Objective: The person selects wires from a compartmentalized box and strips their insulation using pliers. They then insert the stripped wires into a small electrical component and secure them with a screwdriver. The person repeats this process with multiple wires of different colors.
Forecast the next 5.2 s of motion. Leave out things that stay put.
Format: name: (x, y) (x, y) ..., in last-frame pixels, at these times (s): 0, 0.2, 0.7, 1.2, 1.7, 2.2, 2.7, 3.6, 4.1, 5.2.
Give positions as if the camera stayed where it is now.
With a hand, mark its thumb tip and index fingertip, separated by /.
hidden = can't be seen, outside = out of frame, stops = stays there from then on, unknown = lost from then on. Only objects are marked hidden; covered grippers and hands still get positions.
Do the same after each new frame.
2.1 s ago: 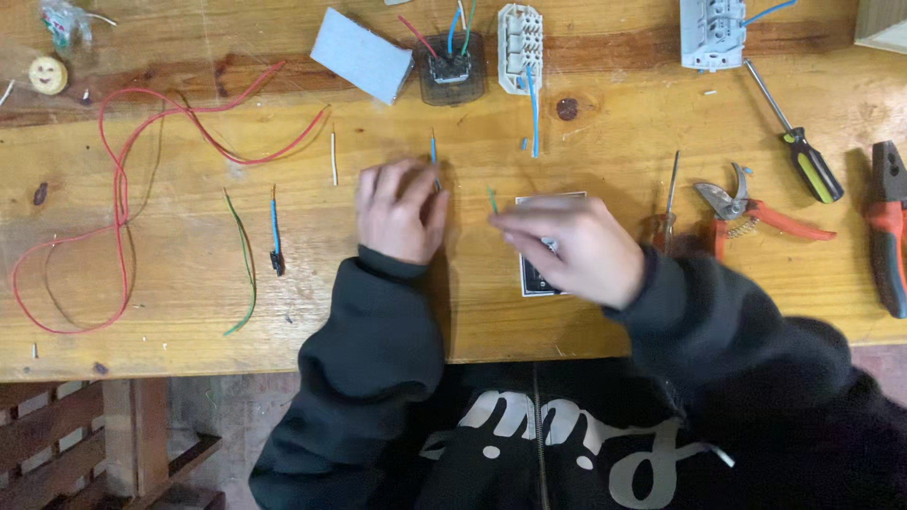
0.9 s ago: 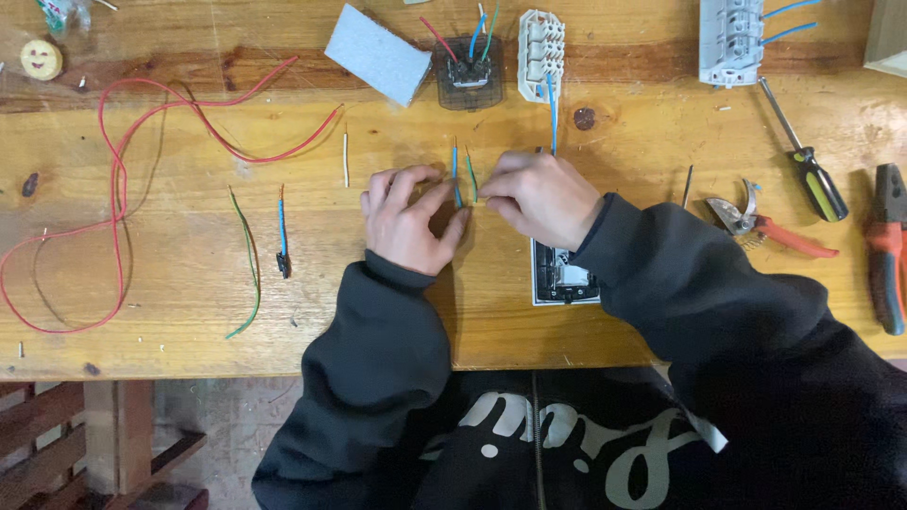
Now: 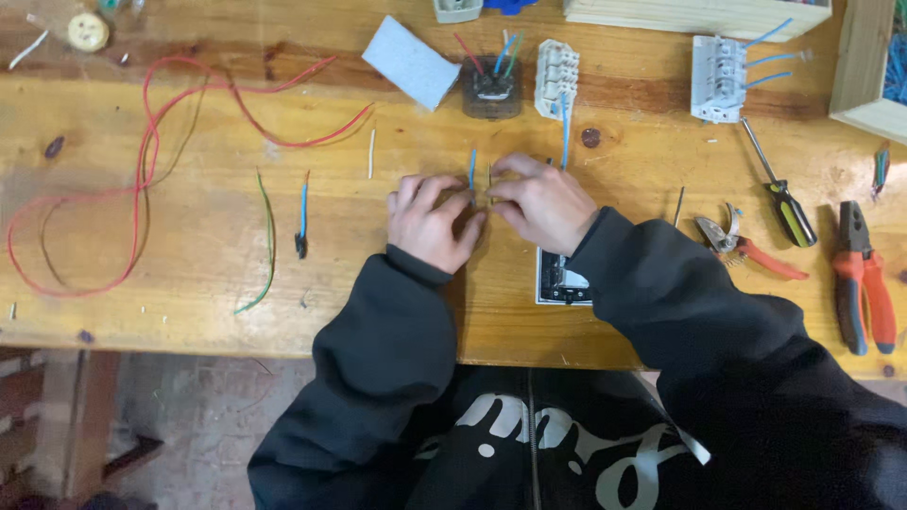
long red wire: (143, 163) (143, 163) (143, 163) (143, 163) (147, 162) (143, 189) (251, 209) (295, 214) (317, 220) (335, 225)
orange-handled cutting shears: (740, 248) (740, 248) (740, 248) (740, 248) (740, 248) (740, 248) (740, 248) (740, 248) (740, 248) (603, 336)
left hand: (481, 215)/(471, 199) (477, 222)/(468, 206) (421, 264)/(419, 243) (379, 212)/(373, 194) (351, 134)/(348, 125) (349, 164)/(368, 151) (483, 286)/(490, 272) (514, 287)/(511, 286) (544, 257)/(545, 253) (564, 288)/(569, 281)
right hand: (495, 203)/(493, 199) (492, 207)/(490, 197) (447, 300)/(444, 285) (456, 303)/(453, 283) (487, 300)/(482, 281) (523, 324)/(514, 302) (505, 309)/(503, 258) (548, 295)/(551, 271) (696, 291)/(767, 258) (598, 362)/(598, 344)

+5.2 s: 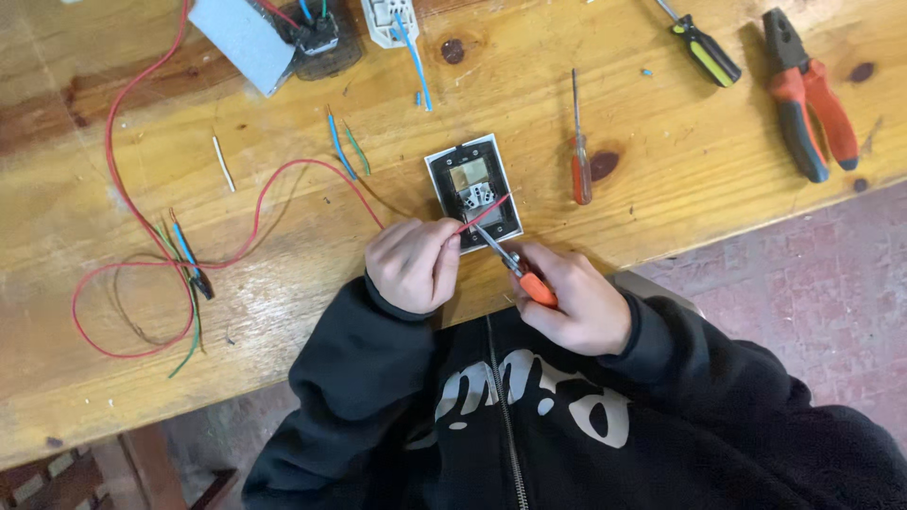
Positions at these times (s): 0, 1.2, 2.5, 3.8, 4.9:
long red wire: (191, 264) (221, 254) (253, 237) (266, 233) (342, 224)
orange-handled cutting shears: (519, 269) (546, 260) (559, 234) (561, 233) (578, 247)
left hand: (453, 239)/(460, 228) (502, 229)/(506, 221) (525, 198)/(533, 195) (525, 196)/(531, 195) (544, 193)/(536, 193)
right hand: (521, 298)/(514, 280) (538, 288)/(532, 274) (552, 265)/(550, 250) (550, 262)/(543, 246) (572, 292)/(559, 232)

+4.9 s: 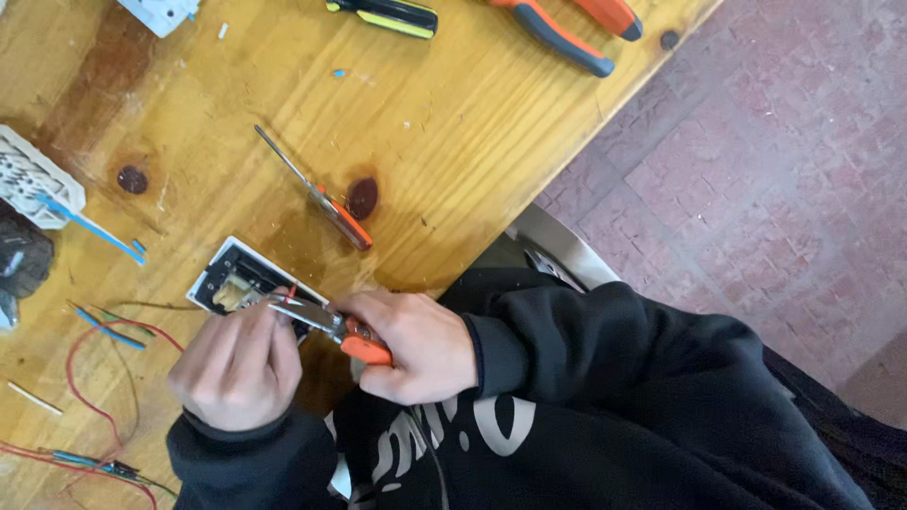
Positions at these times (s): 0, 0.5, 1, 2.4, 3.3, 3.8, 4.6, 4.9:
long red wire: (92, 460) (110, 421) outside outside outside outside outside outside
orange-handled cutting shears: (346, 331) (346, 311) (325, 332) (344, 154) stops
left hand: (268, 310)/(274, 302) (277, 298)/(272, 291) (242, 331)/(260, 306) (153, 347)/(157, 331) (109, 345)/(105, 318) (91, 319)/(92, 300) (58, 347)/(69, 321) (107, 333)/(103, 315)
right hand: (370, 372)/(332, 315) (373, 344)/(325, 302) (356, 375)/(320, 358) (205, 270)/(201, 270) (68, 15)/(38, 28) outside (290, 183)/(275, 143) (394, 217)/(373, 111)

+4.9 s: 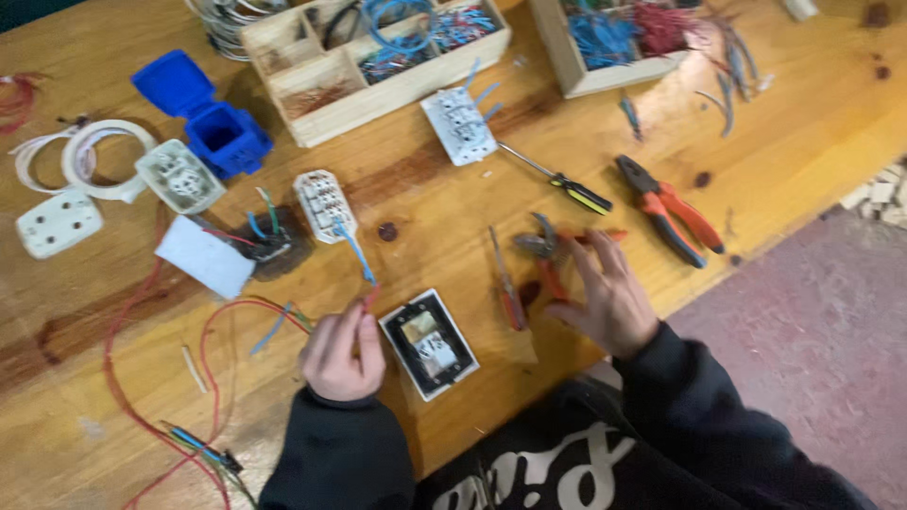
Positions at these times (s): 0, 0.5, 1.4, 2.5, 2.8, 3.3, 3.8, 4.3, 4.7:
long red wire: (198, 453) (190, 486) (177, 497) (177, 500) (179, 498) (181, 497) (182, 497) (183, 492) outside
orange-handled cutting shears: (556, 255) (613, 277) (434, 364) (433, 362) (431, 362) (432, 363) (434, 359) (437, 356) (497, 320)
left hand: (366, 315)/(366, 302) (363, 326)/(368, 315) (377, 338)/(388, 335) (389, 340)/(397, 338) (390, 340)/(397, 338) (389, 339)/(397, 337) (392, 338)/(398, 335) (386, 337)/(396, 330) (268, 347)/(268, 345)
right hand: (548, 311)/(569, 238) (598, 315)/(588, 265) (441, 388)/(425, 361) (440, 385)/(422, 356) (438, 388)/(424, 360) (439, 383)/(435, 373) (439, 382)/(429, 370) (440, 381)/(426, 368) (494, 340)/(474, 301)

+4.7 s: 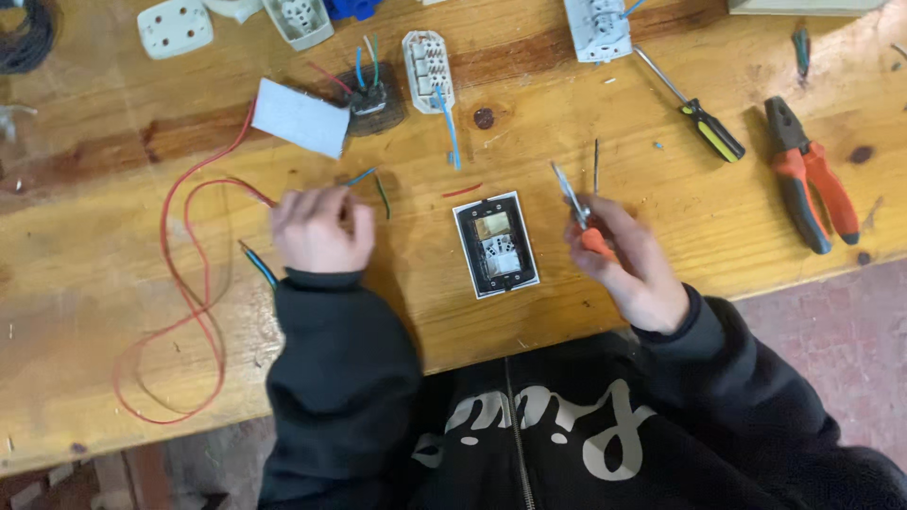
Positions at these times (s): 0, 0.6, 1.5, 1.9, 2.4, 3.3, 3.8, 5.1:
long red wire: (196, 305) (122, 324) (79, 277) stops
orange-handled cutting shears: (588, 231) (618, 232) (622, 248) (621, 248) (621, 250) (555, 238) (560, 247) (563, 245)
short red wire piece: (462, 190) (462, 190) (460, 190) (467, 208) (528, 178) (522, 193) (518, 204) (520, 203)
left hand: (349, 197)/(349, 196) (201, 243)/(200, 245) (447, 204)/(455, 197) (458, 218)/(459, 208) (527, 186)/(529, 179) (507, 201)/(526, 202) (512, 208)/(528, 215) (516, 211)/(524, 215)
right hand: (577, 252)/(567, 208) (599, 263)/(597, 208) (603, 280)/(603, 221) (603, 276)/(598, 228) (594, 278)/(600, 225) (554, 250)/(543, 205) (564, 260)/(542, 210) (569, 259)/(545, 216)

